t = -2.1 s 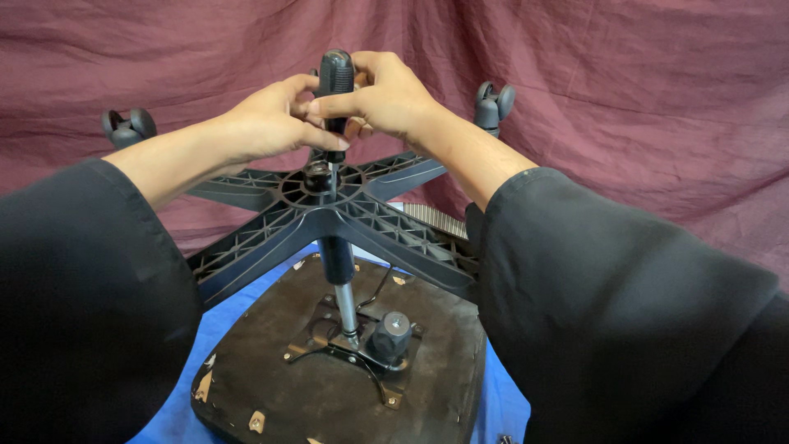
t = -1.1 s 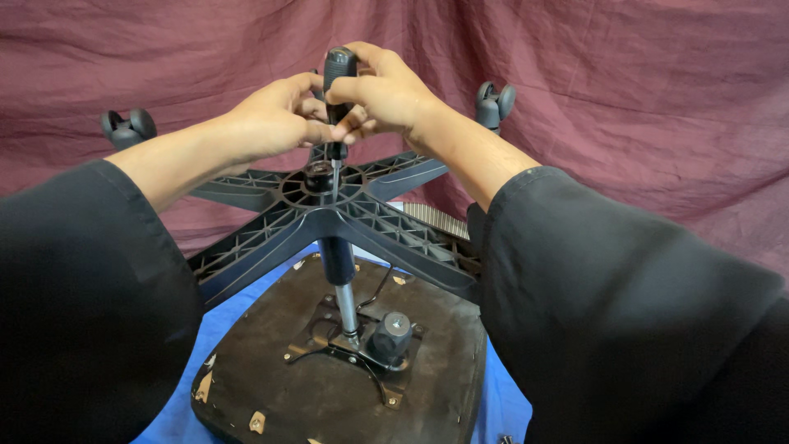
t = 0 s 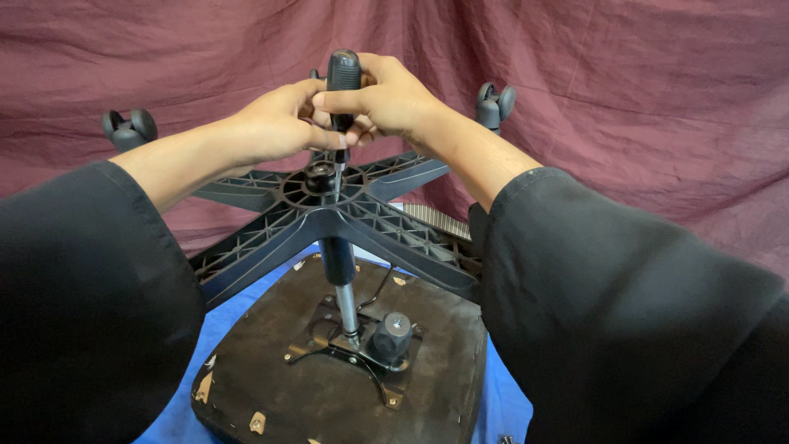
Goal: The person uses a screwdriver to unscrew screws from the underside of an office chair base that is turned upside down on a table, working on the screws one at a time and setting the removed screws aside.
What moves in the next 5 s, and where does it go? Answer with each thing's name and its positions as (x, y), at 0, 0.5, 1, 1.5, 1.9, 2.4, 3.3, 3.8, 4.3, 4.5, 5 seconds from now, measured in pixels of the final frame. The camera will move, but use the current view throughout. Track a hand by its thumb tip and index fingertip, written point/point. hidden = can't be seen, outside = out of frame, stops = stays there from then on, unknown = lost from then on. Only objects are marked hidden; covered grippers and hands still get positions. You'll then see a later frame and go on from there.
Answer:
left hand: (340, 141)/(347, 103) (339, 140)/(338, 97) (343, 137)/(340, 88) (346, 137)/(345, 85) (343, 133)/(344, 84) (349, 139)/(345, 86) (343, 140)/(336, 89) (340, 139)/(337, 91) (342, 147)/(337, 98) (350, 144)/(346, 104) (352, 146)/(339, 102)
right hand: (326, 102)/(329, 81) (330, 102)/(341, 48) (343, 93)/(339, 55) (346, 94)/(340, 65) (344, 98)/(339, 72) (344, 97)/(342, 69) (341, 102)/(339, 76) (327, 101)/(334, 81) (330, 101)/(334, 81) (338, 95)/(335, 83) (338, 98)/(337, 82)

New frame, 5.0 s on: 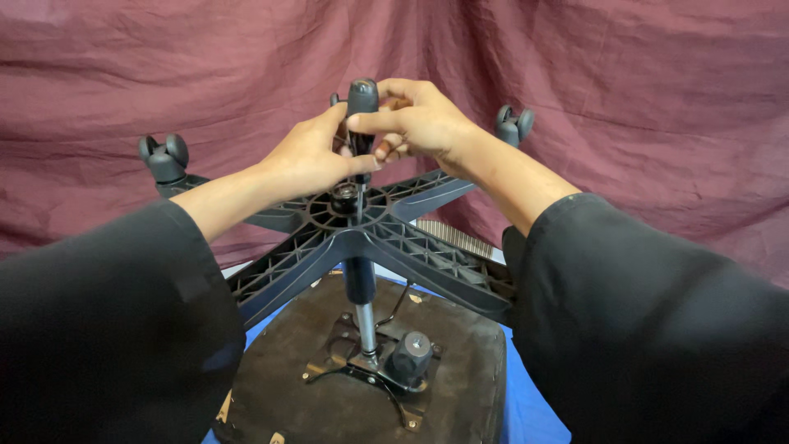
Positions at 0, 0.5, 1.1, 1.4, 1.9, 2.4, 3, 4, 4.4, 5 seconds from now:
left hand: (371, 166)/(358, 123) (368, 170)/(357, 112) (357, 150)/(361, 102) (365, 156)/(356, 105) (365, 155)/(362, 100) (365, 157)/(360, 106) (364, 153)/(366, 110) (369, 163)/(370, 105) (366, 160)/(364, 102) (369, 166)/(363, 110)
right hand: (359, 122)/(356, 105) (357, 124)/(360, 101) (368, 116)/(364, 88) (363, 118)/(363, 92) (357, 124)/(352, 104) (357, 120)/(357, 103) (365, 113)/(362, 88) (352, 121)/(360, 104) stops

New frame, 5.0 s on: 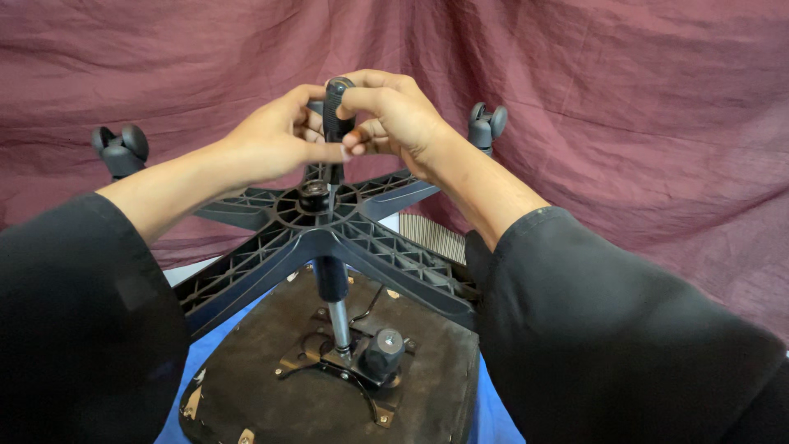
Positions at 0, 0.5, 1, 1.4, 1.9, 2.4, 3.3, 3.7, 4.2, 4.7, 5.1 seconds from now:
right hand: (338, 106)/(335, 93) (336, 108)/(336, 94) (334, 110)/(333, 94) (334, 113)/(329, 95) (328, 113)/(322, 102) (332, 127)/(325, 103) (337, 121)/(336, 84) (333, 117)/(335, 83) (339, 115)/(340, 84) (332, 110)/(329, 91) (328, 111)/(325, 87)

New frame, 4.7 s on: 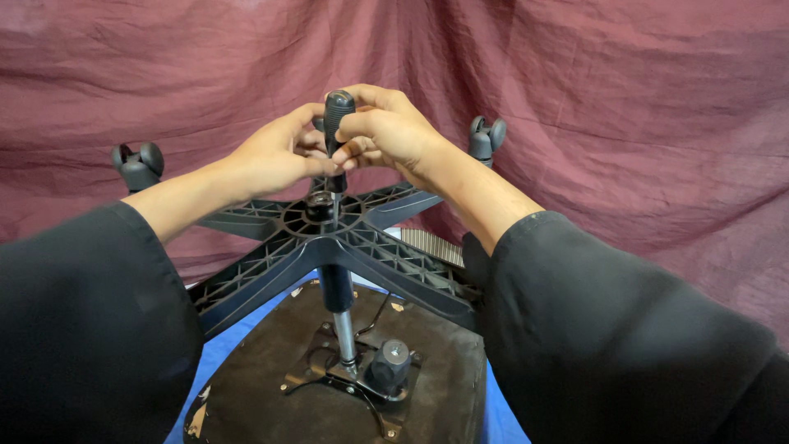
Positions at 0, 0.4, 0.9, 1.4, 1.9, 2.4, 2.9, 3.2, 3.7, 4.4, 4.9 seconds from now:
left hand: (342, 173)/(345, 120) (337, 167)/(341, 118) (339, 175)/(351, 134) (342, 180)/(340, 141) (344, 191)/(340, 141) (343, 188)/(338, 155) (343, 178)/(354, 153) (358, 182)/(344, 151) (346, 176)/(351, 139) (345, 166)/(348, 133) (341, 180)/(339, 149)

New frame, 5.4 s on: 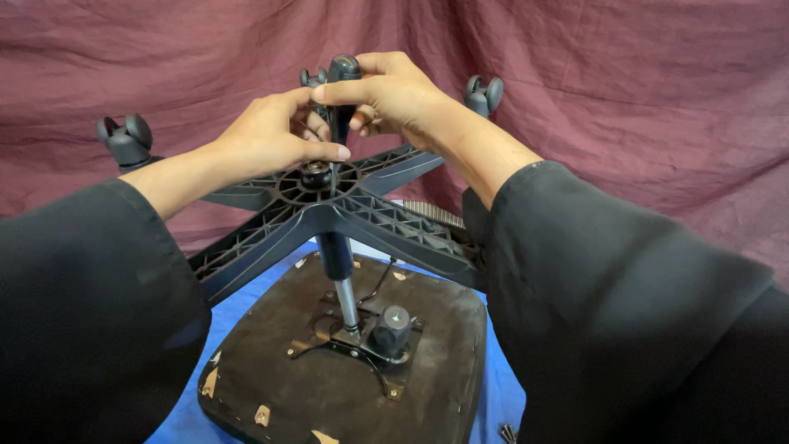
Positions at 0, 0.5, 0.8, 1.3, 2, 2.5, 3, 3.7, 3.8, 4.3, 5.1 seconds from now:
left hand: (340, 158)/(330, 120) (344, 153)/(336, 114) (345, 153)/(337, 108) (340, 149)/(328, 99) (336, 145)/(334, 92) (341, 149)/(337, 94) (341, 149)/(335, 93) (339, 147)/(337, 86) (342, 157)/(334, 90) (337, 151)/(334, 95) (337, 148)/(331, 99)
right hand: (326, 95)/(328, 89) (329, 93)/(328, 78) (332, 90)/(330, 71) (328, 94)/(328, 75) (332, 95)/(325, 63) (326, 90)/(326, 69) (329, 97)/(327, 81) (333, 101)/(326, 69) (327, 102)/(324, 80) (323, 95)/(326, 72) (325, 89)/(330, 70)

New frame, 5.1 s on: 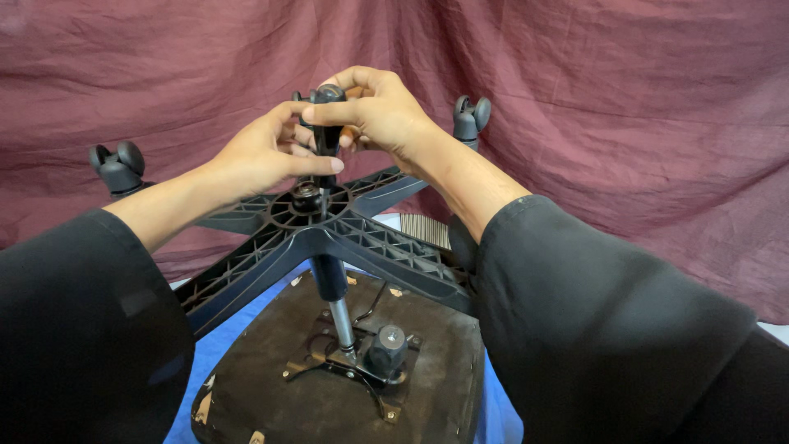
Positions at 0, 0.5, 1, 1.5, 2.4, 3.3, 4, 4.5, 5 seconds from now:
left hand: (329, 168)/(323, 120) (327, 163)/(323, 121) (323, 160)/(324, 117) (324, 164)/(323, 120) (332, 165)/(339, 148) (333, 170)/(337, 156) (330, 164)/(334, 143) (330, 157)/(337, 127) (332, 154)/(337, 125)
right hand: (316, 112)/(320, 92) (315, 110)/(318, 98) (322, 114)/(318, 86) (320, 110)/(317, 87) (326, 116)/(318, 87) (327, 114)/(322, 93) (328, 119)/(320, 93) (336, 113)/(325, 79) (336, 113)/(325, 80)

